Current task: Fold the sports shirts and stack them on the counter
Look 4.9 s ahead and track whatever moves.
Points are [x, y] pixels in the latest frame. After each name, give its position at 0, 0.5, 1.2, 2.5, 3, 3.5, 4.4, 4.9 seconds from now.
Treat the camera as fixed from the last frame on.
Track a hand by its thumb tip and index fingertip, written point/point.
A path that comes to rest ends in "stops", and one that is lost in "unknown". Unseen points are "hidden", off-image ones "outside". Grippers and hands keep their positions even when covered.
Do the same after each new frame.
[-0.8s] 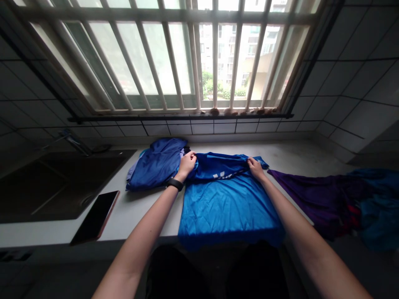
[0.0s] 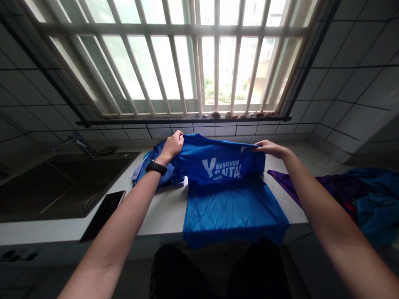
bright blue marathon shirt: [228, 188] [229, 193] [230, 195] [230, 196] [229, 196] [229, 197] [227, 198] [225, 197]
left hand: [183, 137]/[186, 138] [193, 158]/[187, 151] [188, 167]/[190, 168] [171, 160]/[167, 159] [173, 162]/[166, 155] [176, 150]/[169, 148] [205, 164]/[202, 161] [200, 145]/[200, 142]
right hand: [250, 154]/[251, 155] [249, 158]/[253, 153] [264, 155]/[266, 155] [262, 160]/[266, 162] [241, 152]/[239, 150] [239, 171]/[236, 164] [237, 163]/[241, 160] [241, 153]/[242, 152]

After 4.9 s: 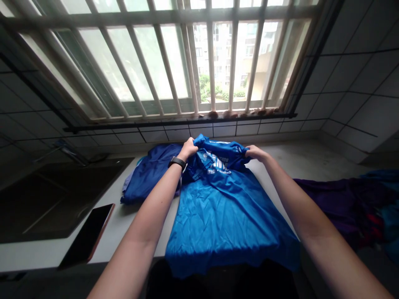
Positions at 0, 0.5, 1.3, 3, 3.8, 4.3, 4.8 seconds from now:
bright blue marathon shirt: [226, 206] [224, 206] [223, 195] [235, 198] [224, 203] [223, 206] [227, 212]
left hand: [197, 149]/[196, 145] [203, 157]/[202, 153] [199, 135]/[202, 133] [198, 198]/[190, 193] [192, 227]/[192, 221] [189, 260]/[206, 231] [187, 262]/[208, 243]
right hand: [242, 156]/[243, 155] [232, 161]/[232, 156] [251, 134]/[246, 127] [248, 166]/[247, 158] [243, 222]/[234, 213] [245, 250]/[232, 225] [265, 246]/[252, 239]

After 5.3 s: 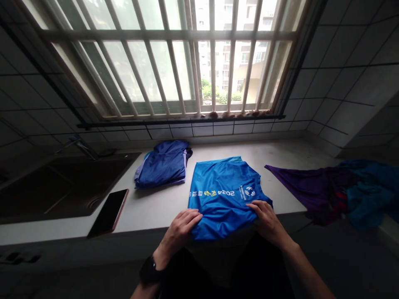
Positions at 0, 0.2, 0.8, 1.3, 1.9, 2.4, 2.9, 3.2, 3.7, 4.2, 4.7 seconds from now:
bright blue marathon shirt: [226, 196] [227, 197] [229, 193] [228, 184] [226, 181] [227, 180] [221, 184] [226, 198] [228, 195] [232, 200] [234, 180]
left hand: [191, 222]/[205, 216] [196, 224]/[208, 220] [195, 216]/[201, 207] [193, 177]/[193, 184] [217, 187]/[218, 177] [216, 198]/[213, 180] [215, 209]/[211, 212] [221, 243]/[223, 211] [210, 219]/[216, 213] [203, 219]/[217, 214] [218, 176]/[215, 176]
right hand: [252, 218]/[247, 208] [264, 218]/[256, 214] [263, 215]/[260, 210] [261, 172]/[258, 171] [230, 184]/[229, 175] [235, 199]/[232, 188] [243, 194]/[236, 193] [247, 230]/[227, 214] [243, 221]/[229, 211] [255, 217]/[244, 209] [249, 179]/[248, 178]

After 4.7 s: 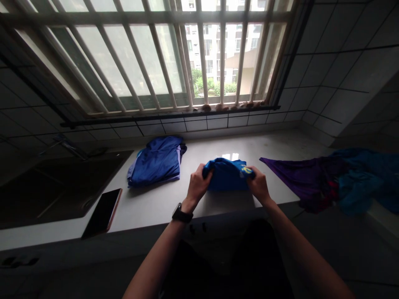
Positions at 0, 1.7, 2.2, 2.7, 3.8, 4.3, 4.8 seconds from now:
bright blue marathon shirt: [228, 174] [228, 174] [225, 171] [159, 159] [149, 160] [153, 163] [153, 163]
left hand: [212, 170]/[209, 171] [218, 181]/[211, 173] [216, 177]/[213, 170] [146, 161]/[139, 154] [159, 164]/[162, 156] [156, 162]/[152, 156] [163, 167]/[159, 157]
right hand: [243, 173]/[242, 171] [238, 167]/[245, 166] [231, 164]/[231, 160] [176, 150]/[175, 142] [161, 158]/[160, 152] [159, 161]/[164, 153] [161, 173]/[163, 165]

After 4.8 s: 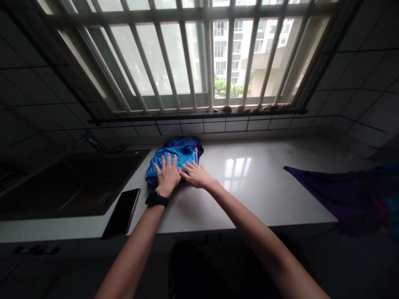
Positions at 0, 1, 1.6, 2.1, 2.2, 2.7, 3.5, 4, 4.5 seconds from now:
purple shirt with pink striped sleeve: [346, 194] [335, 191] [273, 188] [270, 193] [269, 195] [269, 202] [238, 207] [242, 211] [264, 218]
left hand: [182, 168]/[178, 157] [217, 198]/[213, 192] [217, 199]/[214, 193] [218, 200]/[215, 193] [218, 201]/[215, 193] [261, 212]/[253, 191] [217, 197]/[213, 185] [240, 254]/[247, 255] [185, 213]/[189, 206]
right hand: [181, 174]/[182, 166] [357, 189]/[357, 186] [276, 196]/[270, 201] [277, 193]/[270, 190] [282, 187]/[274, 183] [295, 188]/[272, 187] [270, 191]/[266, 182] [254, 235]/[242, 224] [313, 206]/[302, 194]

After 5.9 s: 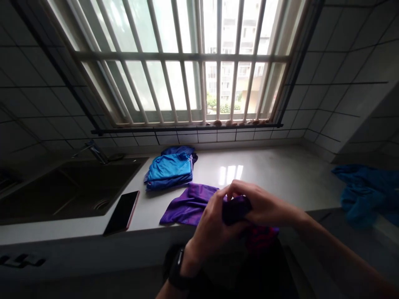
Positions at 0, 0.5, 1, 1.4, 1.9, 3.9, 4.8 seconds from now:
purple shirt with pink striped sleeve: [215, 209] [214, 210] [212, 212] [229, 214] [219, 200] [241, 136] [236, 189]
left hand: [238, 216]/[230, 188] [187, 181]/[188, 194] [182, 179]/[186, 193] [228, 206]/[223, 181] [162, 171]/[158, 171] [141, 78]/[142, 90] [181, 183]/[172, 187]
right hand: [248, 207]/[231, 200] [265, 189]/[264, 193] [225, 208]/[223, 204] [235, 200]/[236, 182] [257, 183]/[252, 179] [315, 65]/[304, 82] [291, 150]/[291, 155]

